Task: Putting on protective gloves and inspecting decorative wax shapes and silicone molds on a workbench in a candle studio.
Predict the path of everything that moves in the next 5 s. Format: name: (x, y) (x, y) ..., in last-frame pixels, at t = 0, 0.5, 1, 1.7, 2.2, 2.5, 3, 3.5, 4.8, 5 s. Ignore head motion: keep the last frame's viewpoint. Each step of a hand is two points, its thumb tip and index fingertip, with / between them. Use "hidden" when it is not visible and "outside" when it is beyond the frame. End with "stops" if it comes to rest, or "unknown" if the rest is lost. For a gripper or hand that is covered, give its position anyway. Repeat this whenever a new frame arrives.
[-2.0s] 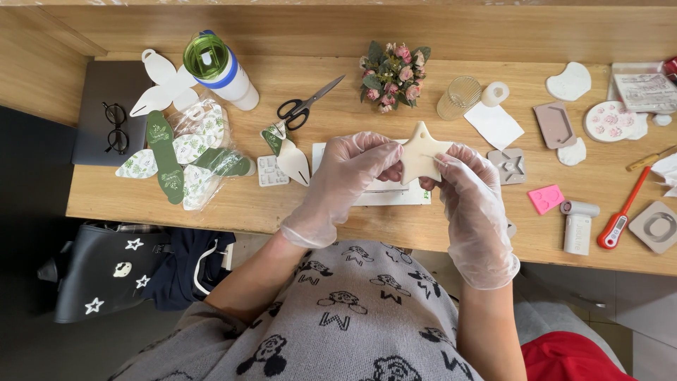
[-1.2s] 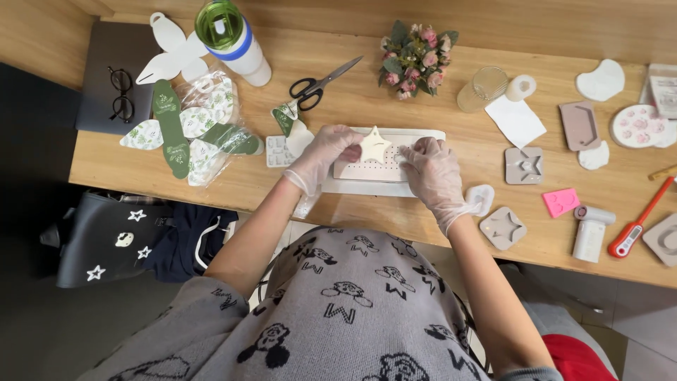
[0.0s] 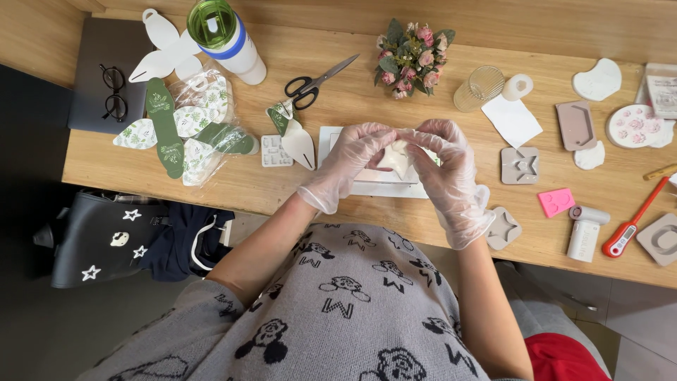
cream star-shaped wax piece: (398, 158) (405, 159) (408, 160) (407, 157) (365, 142) (365, 140) (338, 134) (349, 141) (426, 153) (425, 153)
left hand: (388, 136)/(391, 138) (394, 151)/(406, 134) (397, 145)/(405, 134) (395, 150)/(400, 135) (360, 145)/(363, 126) (357, 145)/(361, 125) (333, 136)/(333, 119) (346, 149)/(342, 124) (416, 161)/(427, 142) (419, 156)/(424, 145)
right hand: (407, 150)/(401, 136) (408, 151)/(403, 137) (418, 151)/(415, 136) (433, 154)/(428, 139) (401, 192)/(401, 130) (404, 192)/(403, 134) (418, 205)/(432, 128) (420, 206)/(420, 129) (417, 170)/(436, 151) (417, 172)/(436, 148)

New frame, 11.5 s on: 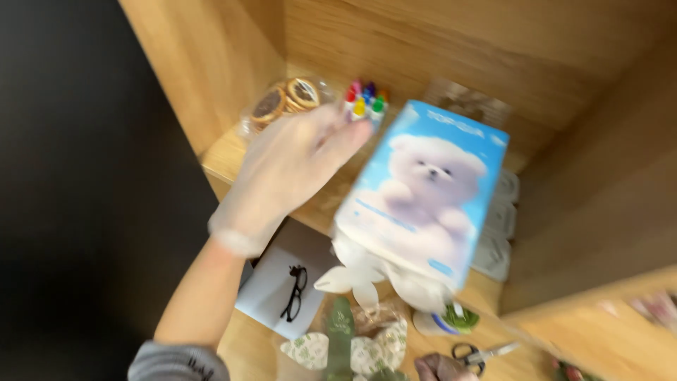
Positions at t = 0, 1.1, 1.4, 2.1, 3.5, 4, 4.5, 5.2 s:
blue tissue pack with bear print: (423, 196) (410, 204) (305, 232) (197, 255) (266, 89) (274, 94) (245, 133) (245, 133)
clear bag of dried orange slices: (284, 103) (284, 103) (284, 103) (284, 103) (323, 126) (332, 122) (338, 111) (332, 95)
left hand: (365, 129)/(330, 153) (345, 199)/(350, 185) (222, 281)/(235, 237) (91, 356)/(102, 291) (249, 97)/(217, 66) (269, 119)/(258, 80) (341, 162)/(335, 136) (296, 110)/(304, 100)
right hand: (421, 363)/(423, 372) outside outside outside (333, 153)/(337, 130) (335, 160)/(329, 130) (374, 207)/(383, 186) (373, 214)/(396, 168)

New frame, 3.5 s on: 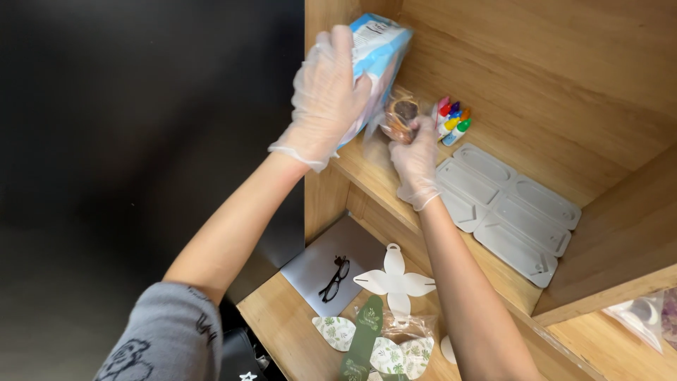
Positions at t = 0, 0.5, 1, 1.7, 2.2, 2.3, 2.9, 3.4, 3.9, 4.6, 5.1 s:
blue tissue pack with bear print: (368, 69) (371, 79) (340, 115) stops
clear bag of dried orange slices: (400, 116) (407, 117) (414, 109) (415, 89) (380, 312) (385, 373) outside (674, 318) outside outside outside
zip bag of white and brown dried pieces: (638, 317) (638, 317) (638, 317) (638, 317) (638, 317) (638, 317) (605, 302) outside outside outside outside
small dye bottle with yellow cap: (449, 127) (449, 127) (449, 127) (449, 127) (449, 127) (449, 127) (449, 127) (449, 127) (449, 127) (429, 182) (453, 163)
left hand: (354, 72)/(342, 40) (361, 95)/(365, 60) (404, 156)/(404, 133) (384, 94)/(393, 88) (329, 334)/(313, 365) outside outside outside/(670, 323) outside (417, 177)/(426, 175) (451, 169)/(443, 159)
right hand: (399, 145)/(409, 125) (398, 152)/(401, 126) (424, 198)/(436, 184) (425, 191)/(457, 155) outside outside (622, 340)/(616, 297) outside outside outside outside

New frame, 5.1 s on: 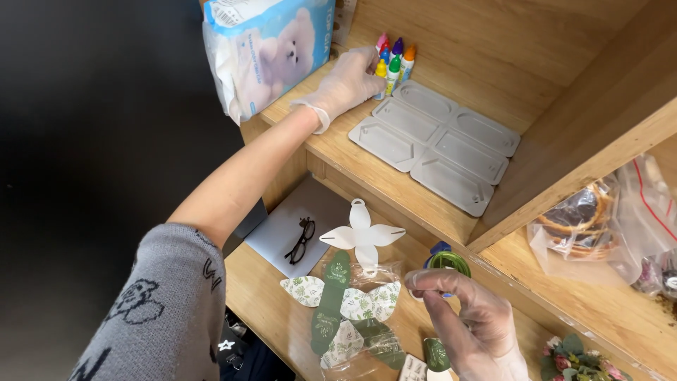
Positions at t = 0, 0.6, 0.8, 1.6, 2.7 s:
left hand: (379, 84)/(371, 76) (383, 90)/(366, 37) (378, 92)/(361, 66) (269, 74)/(216, 29) (342, 239)/(333, 217)
right hand: (427, 302)/(415, 293) (418, 302)/(405, 292) (420, 303)/(408, 294) (423, 321)/(415, 310) outside

